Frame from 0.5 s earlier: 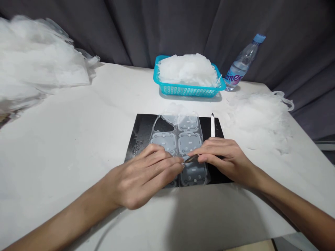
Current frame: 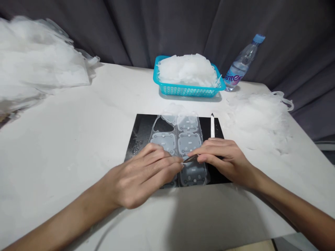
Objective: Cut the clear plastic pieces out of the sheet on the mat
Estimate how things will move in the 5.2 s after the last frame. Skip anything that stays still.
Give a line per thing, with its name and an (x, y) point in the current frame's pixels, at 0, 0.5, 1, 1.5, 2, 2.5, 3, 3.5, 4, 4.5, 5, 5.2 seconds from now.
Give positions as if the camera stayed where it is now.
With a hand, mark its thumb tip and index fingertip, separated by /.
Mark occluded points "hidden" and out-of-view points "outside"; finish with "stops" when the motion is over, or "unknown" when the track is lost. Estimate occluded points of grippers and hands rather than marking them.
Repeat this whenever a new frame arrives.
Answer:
small thread snips: (194, 157) (194, 157) (218, 116) (221, 113) (221, 112) (224, 106) stops
white craft knife: (213, 126) (213, 126) (213, 126) (213, 126) (213, 126) (213, 126) (213, 126) (213, 126) (213, 126) (212, 130) (205, 125) (231, 114)
clear plastic piece: (182, 164) (182, 164) (181, 161) (172, 164) (169, 159) (206, 121) hidden hidden hidden hidden hidden hidden
left hand: (168, 174)/(186, 171) (166, 173)/(185, 168) (170, 167)/(183, 163) (174, 164)/(181, 166) (173, 162)/(180, 152) (181, 163)/(183, 138) (175, 148)/(176, 128) (167, 113)/(165, 112) (162, 113)/(164, 108) (188, 138)/(189, 126) (187, 142)/(186, 126) (187, 142)/(186, 125)
right hand: (197, 158)/(189, 160) (197, 157)/(188, 162) (219, 116)/(212, 119) (220, 115)/(217, 111) (214, 121)/(210, 114) (224, 116)/(224, 121) (225, 111)/(227, 108) (193, 109)/(187, 109) (181, 96)/(182, 102) (205, 129)/(201, 117) (211, 127)/(203, 125) (203, 115)/(201, 126)

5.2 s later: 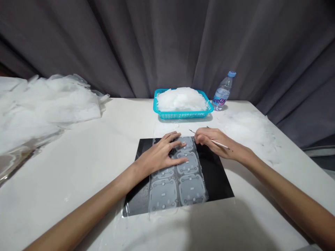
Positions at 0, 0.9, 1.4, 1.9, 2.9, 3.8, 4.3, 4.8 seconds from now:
white craft knife: (212, 141) (208, 150) (207, 151) (207, 151) (206, 156) (213, 132) (203, 155) (186, 139)
clear plastic piece: (185, 144) (185, 144) (185, 144) (185, 144) (185, 144) (184, 132) (179, 149) (182, 152)
left hand: (187, 161)/(185, 145) (188, 162)/(185, 143) (189, 162)/(186, 144) (189, 162)/(186, 143) (188, 161)/(184, 143) (184, 146)/(177, 134) (182, 145)/(177, 152) (182, 148)/(174, 155)
right hand: (197, 138)/(197, 146) (193, 154)/(192, 155) (193, 153)/(190, 154) (193, 153)/(192, 155) (193, 155)/(186, 154) (195, 132)/(190, 134) (186, 160)/(177, 159) (180, 137)/(178, 142)

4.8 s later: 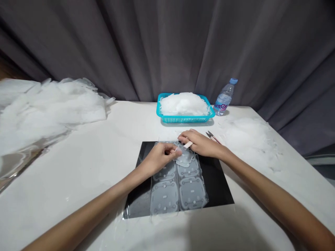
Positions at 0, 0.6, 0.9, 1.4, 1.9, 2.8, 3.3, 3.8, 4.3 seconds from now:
white craft knife: (189, 144) (180, 136) (185, 135) (195, 141) (197, 144) (198, 145) (193, 142) (193, 145) (189, 149)
clear molded plastic sheet: (177, 175) (178, 176) (178, 175) (178, 176) (178, 176) (184, 172) (172, 178) (175, 177) (175, 178)
clear plastic piece: (184, 156) (185, 157) (183, 155) (184, 154) (175, 147) (181, 153) (179, 168) (181, 165) (181, 164)
left hand: (184, 152)/(176, 159) (179, 153)/(178, 160) (179, 151)/(176, 157) (182, 152)/(181, 155) (183, 146)/(170, 146) (186, 156)/(183, 149) (179, 174)/(182, 173) (186, 166)/(182, 175) (184, 166)/(185, 168)
right hand: (182, 141)/(180, 146) (178, 145)/(179, 142) (175, 145)/(178, 142) (185, 148)/(185, 143) (189, 151)/(190, 147) (195, 154)/(191, 151) (187, 152)/(191, 159) (186, 156)/(180, 154) (190, 155)/(190, 155)

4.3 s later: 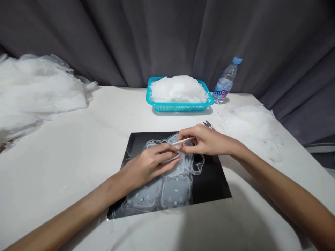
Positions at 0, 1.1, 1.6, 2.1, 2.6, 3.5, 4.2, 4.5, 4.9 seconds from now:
white craft knife: (182, 142) (174, 136) (176, 132) (184, 137) (186, 141) (182, 139) (189, 127) (183, 142) (190, 142)
clear plastic piece: (173, 158) (176, 158) (177, 159) (173, 161) (173, 161) (166, 154) (163, 152) (165, 154) (168, 155)
left hand: (176, 161)/(177, 162) (171, 163)/(175, 168) (172, 165)/(174, 173) (174, 161)/(172, 168) (173, 161)/(170, 169) (173, 149)/(170, 149) (170, 145)/(166, 144) (174, 158)/(177, 155) (175, 161)/(177, 157)
right hand: (183, 148)/(183, 149) (179, 147)/(181, 148) (183, 138)/(182, 139) (179, 155)/(177, 150) (181, 162)/(181, 157) (177, 154)/(179, 152) (186, 137)/(185, 139) (185, 137)/(187, 141) (210, 132)/(213, 130)

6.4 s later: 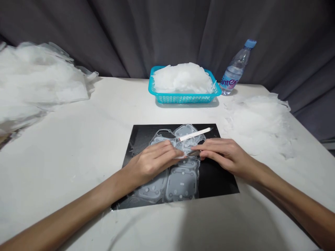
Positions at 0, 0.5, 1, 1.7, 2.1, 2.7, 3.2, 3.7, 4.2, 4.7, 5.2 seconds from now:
left hand: (179, 159)/(187, 157) (179, 161)/(187, 158) (180, 161)/(187, 158) (181, 159)/(184, 156) (181, 159)/(185, 156) (181, 158)/(185, 156) (184, 158)/(183, 157) (185, 160)/(184, 158) (185, 161)/(185, 158) (185, 163)/(185, 159) (185, 165)/(186, 163)
right hand: (202, 154)/(190, 153) (201, 155)/(189, 154) (200, 155)/(190, 154) (204, 151)/(194, 149) (201, 154)/(192, 151) (203, 149)/(195, 150) (202, 149)/(196, 155) (194, 156)/(190, 158) (188, 161)/(192, 160) (202, 150)/(205, 162) (202, 154)/(196, 162)

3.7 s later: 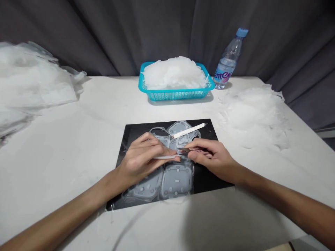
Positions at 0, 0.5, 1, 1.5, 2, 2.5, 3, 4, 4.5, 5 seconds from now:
clear plastic piece: (167, 157) (168, 156) (172, 158) (173, 161) (173, 162) (174, 162) (174, 162) (175, 161) (173, 163) (171, 158)
left hand: (177, 158)/(176, 156) (178, 159)/(177, 156) (179, 161)/(177, 157) (179, 163)/(179, 161) (179, 163)/(181, 162) (179, 163)/(182, 162) (179, 163)/(182, 162) (179, 162)/(182, 162) (178, 163)/(179, 161) (181, 164)/(181, 161)
right hand: (186, 154)/(183, 156) (180, 159)/(186, 158) (195, 147)/(198, 159) (195, 151)/(190, 159) (195, 154)/(190, 160) (195, 155)/(189, 161) (195, 154)/(189, 160) (195, 153)/(190, 159) (193, 147)/(193, 156) (185, 162)/(191, 159)

